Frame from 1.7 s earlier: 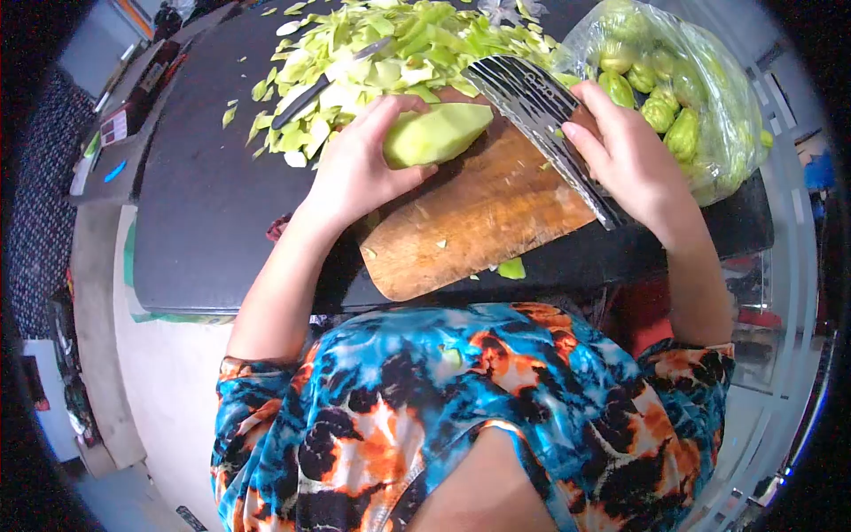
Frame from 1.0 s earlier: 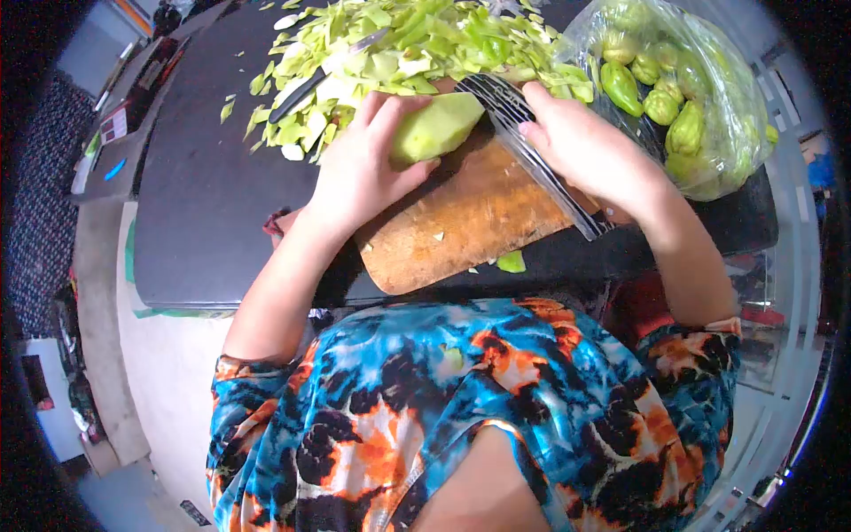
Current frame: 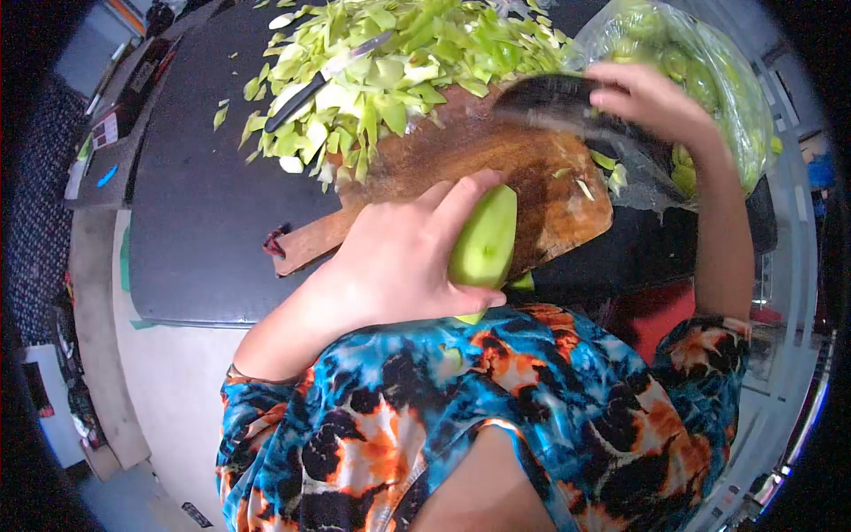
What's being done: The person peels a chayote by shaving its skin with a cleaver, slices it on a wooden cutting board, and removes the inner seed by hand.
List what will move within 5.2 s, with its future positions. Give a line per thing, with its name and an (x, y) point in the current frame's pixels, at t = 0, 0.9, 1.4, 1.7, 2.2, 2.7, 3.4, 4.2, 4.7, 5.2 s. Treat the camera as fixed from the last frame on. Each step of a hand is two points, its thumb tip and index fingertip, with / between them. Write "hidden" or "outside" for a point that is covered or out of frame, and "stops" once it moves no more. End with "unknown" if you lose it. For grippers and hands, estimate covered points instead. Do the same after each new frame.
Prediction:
black cleaver with wooden handle: (565, 109) (611, 90) (576, 129) (568, 135) (651, 110) (569, 130) (508, 131) (494, 130) (493, 137) (477, 148)
peeled pale green chayote: (481, 250) (420, 149) (473, 166) (475, 170) (438, 120) (460, 158) (477, 159) (482, 170) (482, 174) (481, 178)
left hand: (483, 287)/(491, 184) (448, 188)/(416, 110) (470, 213)/(449, 126) (471, 207)/(447, 141) (437, 145)/(400, 99) (447, 192)/(426, 123) (461, 189)/(440, 113) (463, 206)/(458, 158) (459, 209)/(456, 164) (461, 209)/(459, 149)
right hand: (597, 95)/(581, 74) (648, 112)/(633, 83) (625, 149)/(611, 148) (622, 154)/(607, 158) (698, 147)/(666, 137) (611, 166)/(608, 156) (559, 138)/(567, 121) (548, 134)/(565, 121) (545, 143)/(567, 132) (527, 155)/(549, 144)

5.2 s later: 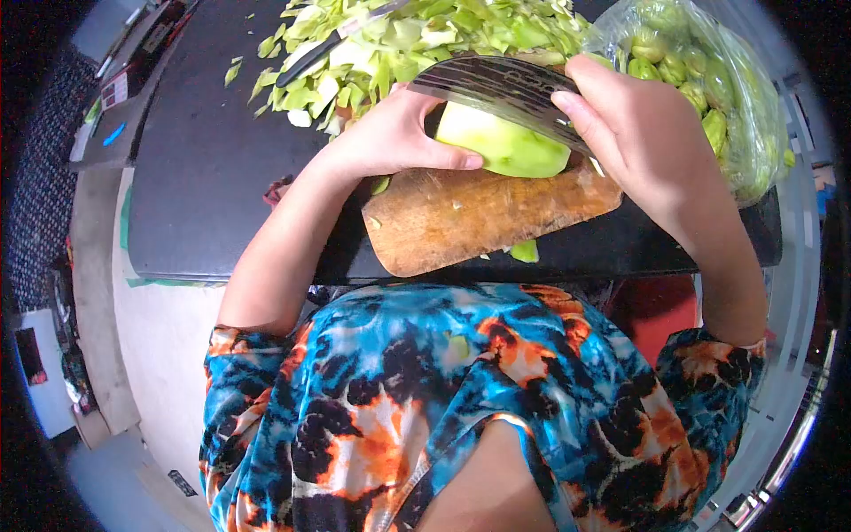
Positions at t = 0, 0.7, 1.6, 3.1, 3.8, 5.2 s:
black cleaver with wooden handle: (505, 93) (528, 91) (527, 135) (556, 45) (584, 14) (495, 78)
peeled pale green chayote: (500, 141) (525, 163) (525, 163) (462, 219) (482, 118) (382, 39)
left hand: (479, 166)/(480, 108) (576, 155)/(569, 24) (535, 175)/(543, 76) (448, 263)/(457, 158) (478, 140)/(462, 85) (381, 26)/(387, 20)
right hand: (559, 102)/(579, 97) (554, 99)/(575, 95) (530, 121)/(537, 122) (585, 61)/(600, 61) (590, 24)/(597, 12) (536, 80)/(534, 16)

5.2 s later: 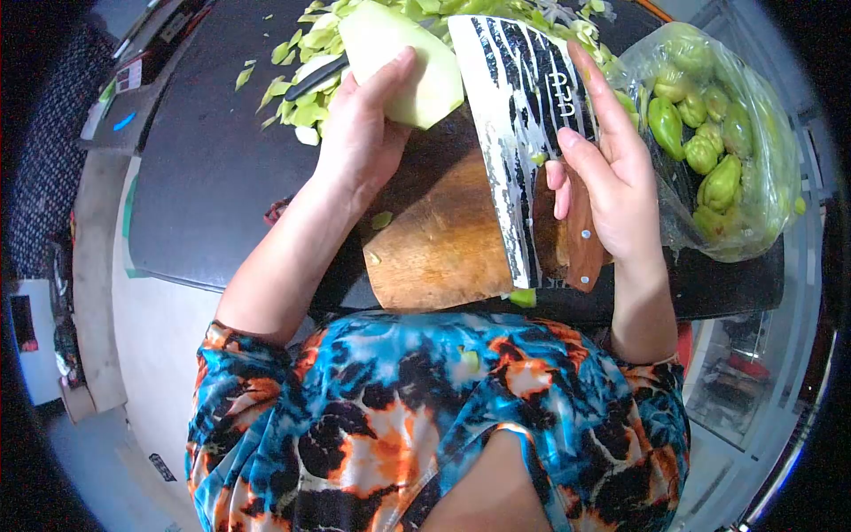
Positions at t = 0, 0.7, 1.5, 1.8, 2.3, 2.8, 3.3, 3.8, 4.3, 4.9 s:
black cleaver with wooden handle: (521, 126) (534, 143) (536, 155) (514, 164) (529, 160) (530, 168) (551, 183) (533, 178) (557, 191) (521, 188)
peeled pale green chayote: (403, 66) (424, 84) (433, 105) (431, 101) (431, 105) (433, 107) (447, 117) (437, 112) (455, 123) (432, 105)
left hand: (403, 53)/(410, 45) (348, 33)/(390, 37) (415, 46)/(429, 66) (394, 43)/(418, 67) (394, 46)/(426, 75) (408, 50)/(427, 71) (432, 66)/(451, 81) (412, 56)/(445, 81) (446, 77)/(460, 86) (394, 54)/(421, 72)
right hand: (564, 135)/(569, 60) (589, 166)/(587, 63) (598, 173)/(569, 69) (566, 168)/(527, 50) (581, 144)/(535, 56) (579, 163)/(544, 63) (608, 173)/(560, 97) (578, 166)/(535, 94) (614, 188)/(557, 104) (578, 186)/(530, 118)

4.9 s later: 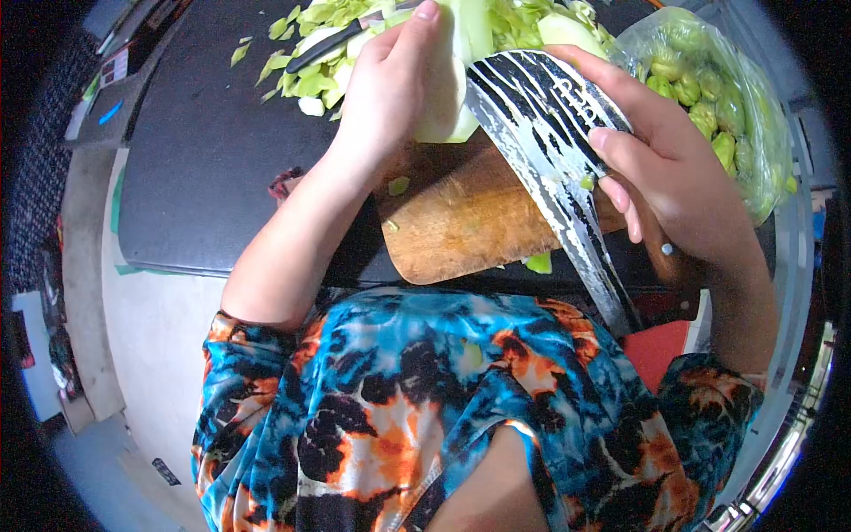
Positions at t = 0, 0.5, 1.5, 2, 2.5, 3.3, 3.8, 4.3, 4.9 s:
black cleaver with wooden handle: (552, 144) (518, 131) (522, 144) (504, 136) (590, 70) (577, 39) (565, 16) (558, 12) (565, 37)
peeled pale green chayote: (449, 69) (427, 61) (433, 62) (419, 54) outside (646, 45) (649, 54) (643, 61) (637, 65)
left hand: (417, 14)/(439, 36) (371, 14)/(404, 24) (424, 14)/(435, 29) (380, 8)/(403, 19) outside (569, 68)/(582, 20) (501, 9)/outside (461, 19)/outside (489, 50)/(493, 5)
right hand: (609, 142)/(558, 78) (570, 132)/(526, 69) (570, 130)/(518, 71) (539, 136)/(500, 67) (648, 43)/(607, 21) (660, 55)/(610, 33) (696, 53)/(630, 31) (687, 51)/(635, 41) (674, 53)/(632, 43)

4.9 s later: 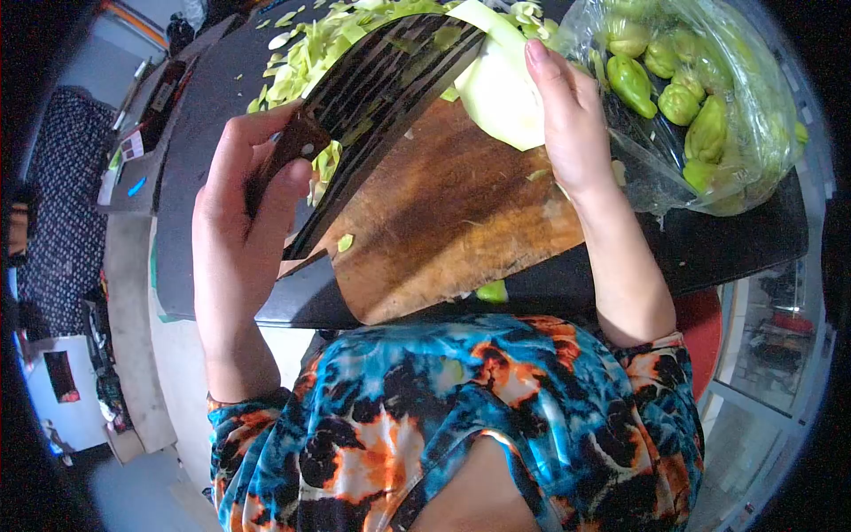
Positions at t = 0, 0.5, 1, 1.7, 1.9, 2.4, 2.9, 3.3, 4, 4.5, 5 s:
black cleaver with wooden handle: (375, 106) (321, 73) (382, 97) (395, 105) (391, 116) (382, 115) (337, 108) (409, 115) (398, 107) (402, 112) (413, 124)
peeled pale green chayote: (503, 77) (527, 52) (522, 62) (527, 69) (519, 73) (518, 72) (559, 56) (555, 66) (539, 72) (528, 77) (524, 79)
left hand: (300, 165)/(297, 120) (233, 153)/(232, 108) (295, 147)/(294, 107) (318, 160)/(313, 119) (321, 164)/(316, 120) (303, 148)/(308, 106) (256, 158)/(257, 121) (328, 151)/(328, 116) (317, 147)/(314, 111) (326, 157)/(324, 121) (337, 151)/(339, 126)
right hand: (533, 45)/(500, 51) (576, 27)/(531, 17) (573, 35)/(532, 16) (567, 43)/(539, 5) (553, 49)/(530, 10) (541, 51)/(523, 6) (607, 27)/outside (605, 40)/outside (588, 45)/outside (565, 45)/(542, 5) (558, 46)/(537, 5)

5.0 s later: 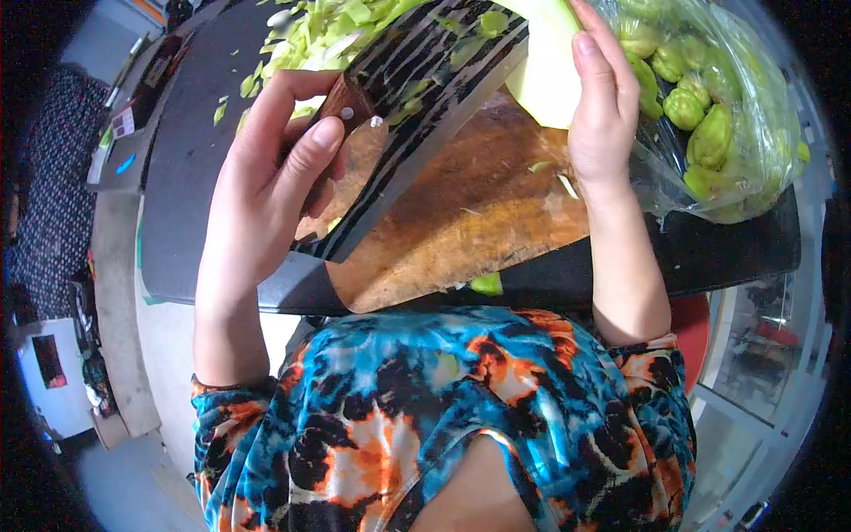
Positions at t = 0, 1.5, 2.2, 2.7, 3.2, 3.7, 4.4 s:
black cleaver with wooden handle: (425, 96) (410, 130) (438, 144) (427, 157) (433, 161) (452, 160) (469, 164)
peeled pale green chayote: (545, 64) (522, 69) (537, 69) (526, 72) (518, 75) (550, 67) (558, 66)
left hand: (338, 118)/(341, 93) (334, 146)/(340, 122) (370, 170)/(376, 150) (360, 173)/(377, 155) (369, 178)/(381, 165) (397, 188)/(416, 178) (410, 186)/(433, 186)
right hand: (585, 33)/outside (548, 40)/(524, 5) (581, 41)/(558, 1) (551, 36)/(519, 3) (547, 40)/(520, 15) (592, 44)/(564, 5) (604, 46)/(573, 10)

